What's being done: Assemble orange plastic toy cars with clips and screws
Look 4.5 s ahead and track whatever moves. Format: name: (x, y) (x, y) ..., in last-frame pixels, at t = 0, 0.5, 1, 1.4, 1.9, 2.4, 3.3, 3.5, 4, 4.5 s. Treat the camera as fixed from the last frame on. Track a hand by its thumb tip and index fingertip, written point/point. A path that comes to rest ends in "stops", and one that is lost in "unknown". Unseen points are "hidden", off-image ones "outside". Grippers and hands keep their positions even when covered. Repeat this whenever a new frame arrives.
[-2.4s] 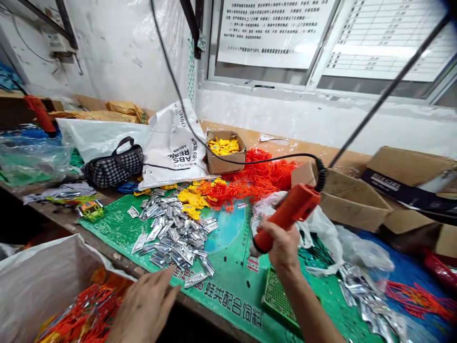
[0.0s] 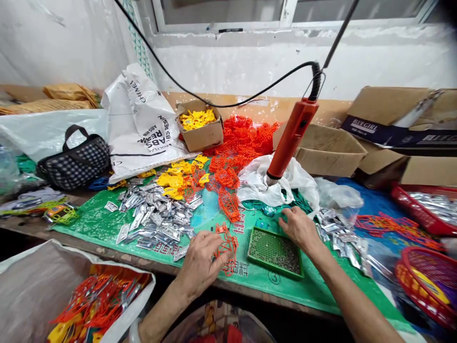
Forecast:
teal plastic windshield: hidden hidden (239, 251) (235, 245) (231, 247) (227, 248) (238, 251) stops
left hand: (230, 252)/(229, 247) (216, 297)/(231, 246) (209, 233)/(226, 254) (231, 246)/(234, 254) (232, 245)/(237, 253) (230, 244)/(235, 251) (229, 240)/(237, 240) (229, 241)/(238, 243) (228, 241)/(233, 240) (232, 245)/(237, 238)
right hand: (281, 218)/(282, 216) (254, 264)/(250, 253) (246, 260)/(239, 252) (234, 246)/(224, 246) (225, 244)/(226, 232) (227, 256)/(223, 236) (241, 259)/(237, 236) (241, 259)/(238, 235) stops

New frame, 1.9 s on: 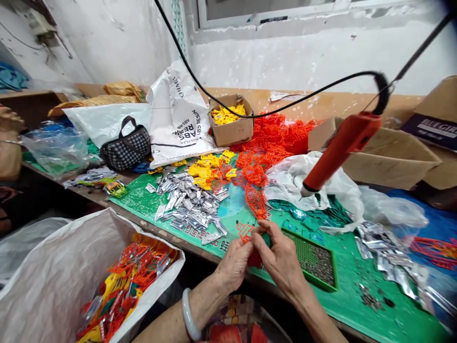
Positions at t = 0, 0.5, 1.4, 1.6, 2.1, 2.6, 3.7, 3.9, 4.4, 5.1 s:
orange electric screwdriver: (340, 152) (340, 152) (340, 152) (340, 152) (340, 152) (340, 152) (340, 152) (356, 168) (349, 189) (337, 205)
orange plastic car frame: (249, 245) (247, 239) (257, 243) (257, 243) (255, 242) (256, 243) (266, 258) (265, 262) (267, 264) (263, 262)
teal plastic windshield: (260, 240) (256, 240) (269, 245) (268, 246) (267, 246) (267, 247) (266, 257) (267, 261) (269, 264) (267, 261)
left hand: (262, 238)/(265, 247) (261, 237)/(264, 245) (259, 233)/(267, 235) (259, 234)/(267, 237) (258, 234)/(263, 234) (262, 238)/(266, 233) (272, 257)/(270, 249) (271, 262)/(270, 254) (275, 266)/(271, 259) (270, 261)/(269, 256)
right hand: (254, 236)/(255, 225) (255, 248)/(253, 228) (271, 253)/(269, 230) (270, 253)/(270, 230) (268, 253)/(270, 230) (267, 255)/(271, 233) (354, 190)/(395, 168) (332, 167)/(339, 151) (304, 205)/(309, 200) (295, 214)/(301, 214)

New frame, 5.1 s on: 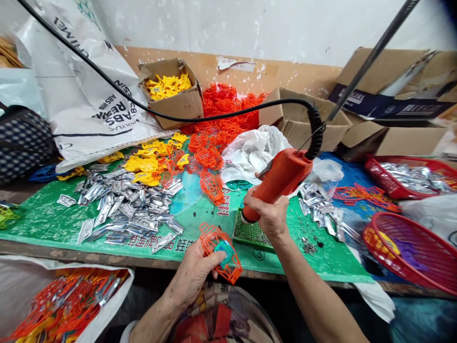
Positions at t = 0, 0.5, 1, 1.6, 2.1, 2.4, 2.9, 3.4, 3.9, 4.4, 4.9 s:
orange electric screwdriver: (277, 183) (277, 183) (288, 182) hidden (302, 216) (307, 216) (306, 215) (278, 186) (276, 184) (277, 186) (328, 188)
teal plastic windshield: (224, 252) (224, 252) (227, 252) (227, 251) (225, 252) (226, 253) (227, 255) (224, 249) (220, 246) stops
left hand: (226, 251)/(226, 244) (225, 251)/(226, 244) (229, 252)/(229, 244) (231, 251)/(230, 247) (231, 252)/(230, 249) (233, 252)/(228, 255) (232, 255)/(230, 256) (227, 250)/(223, 253) (224, 244)/(222, 237) (221, 240)/(218, 234) (221, 240)/(220, 232)
right hand: (244, 198)/(250, 197) (244, 199)/(250, 199) (251, 197)/(257, 198) (251, 234)/(272, 195) (240, 238)/(250, 214) (239, 239)/(247, 216) (244, 238)/(257, 197) (248, 199)/(253, 200) (246, 200)/(253, 200) (245, 202)/(252, 199) (269, 213)/(281, 201)

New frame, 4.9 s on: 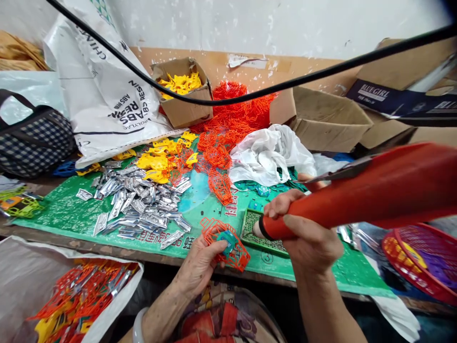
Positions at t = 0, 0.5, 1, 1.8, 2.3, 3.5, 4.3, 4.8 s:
orange electric screwdriver: (364, 195) (358, 213) (355, 217) (313, 187) (297, 188) (337, 211) (331, 212) (298, 214)
right hand: (283, 217)/(295, 204) (272, 230)/(286, 207) (262, 236)/(273, 210) (266, 203)/(273, 201) (260, 201)/(265, 203) (264, 236)/(274, 208) (249, 246)/(253, 222) (239, 242)/(249, 228)

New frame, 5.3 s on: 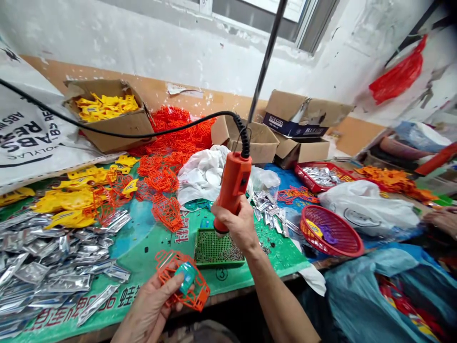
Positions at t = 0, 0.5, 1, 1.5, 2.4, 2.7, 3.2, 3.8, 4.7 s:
orange electric screwdriver: (231, 191) (227, 165) stops
orange plastic car frame: (183, 279) (178, 268) (178, 277) (164, 289) (174, 273) (177, 267) (185, 270) stops
silver plastic clip: hidden hidden (256, 216) (182, 278) (184, 277) (184, 280) hidden hidden hidden
left hand: (188, 272)/(184, 263) (183, 272)/(176, 264) (167, 268)/(174, 271) (157, 288)/(168, 300) (179, 283)/(190, 274) (174, 291)/(187, 280) (181, 304)/(189, 293) (179, 300)/(192, 294) (170, 295)/(181, 288)
right hand: (213, 208)/(219, 199) (256, 213)/(257, 214) (251, 221)/(250, 223) (180, 288)/(179, 281) (188, 278)/(188, 278) (199, 277)/(194, 273) (204, 288)/(196, 284) (207, 285)/(196, 280) (201, 282)/(193, 284)

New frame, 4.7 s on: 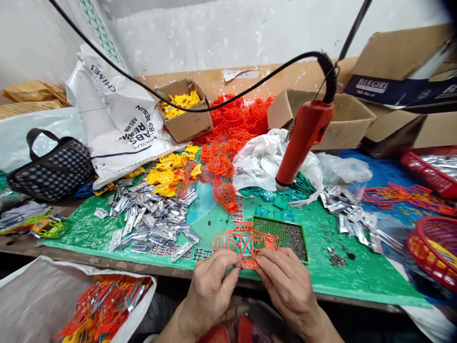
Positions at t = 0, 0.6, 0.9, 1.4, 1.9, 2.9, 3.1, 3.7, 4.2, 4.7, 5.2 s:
orange electric screwdriver: (303, 142) (303, 142) (303, 142) (298, 150) (288, 179) (288, 185) (303, 179) (308, 186) (304, 188) (295, 196) (319, 184)
orange plastic car frame: (245, 245) (241, 277) (239, 261) (231, 248) (234, 250) (234, 248) (234, 249) (232, 255) (233, 256) (234, 261) (230, 244)
silver plastic clip: hidden (242, 280) (238, 255) (230, 245) (233, 246) (234, 242) (234, 242) (233, 244) (234, 244) (235, 248) (226, 234)
right hand: (261, 264)/(254, 263) (251, 274)/(252, 271) (301, 166)/(325, 138) (263, 183)/(272, 162) (258, 197)/(265, 196) (259, 200)/(264, 200) (264, 198)/(269, 197) (251, 216)/(256, 197) (246, 217)/(254, 218) (243, 226)/(248, 222) (267, 205)/(274, 204)

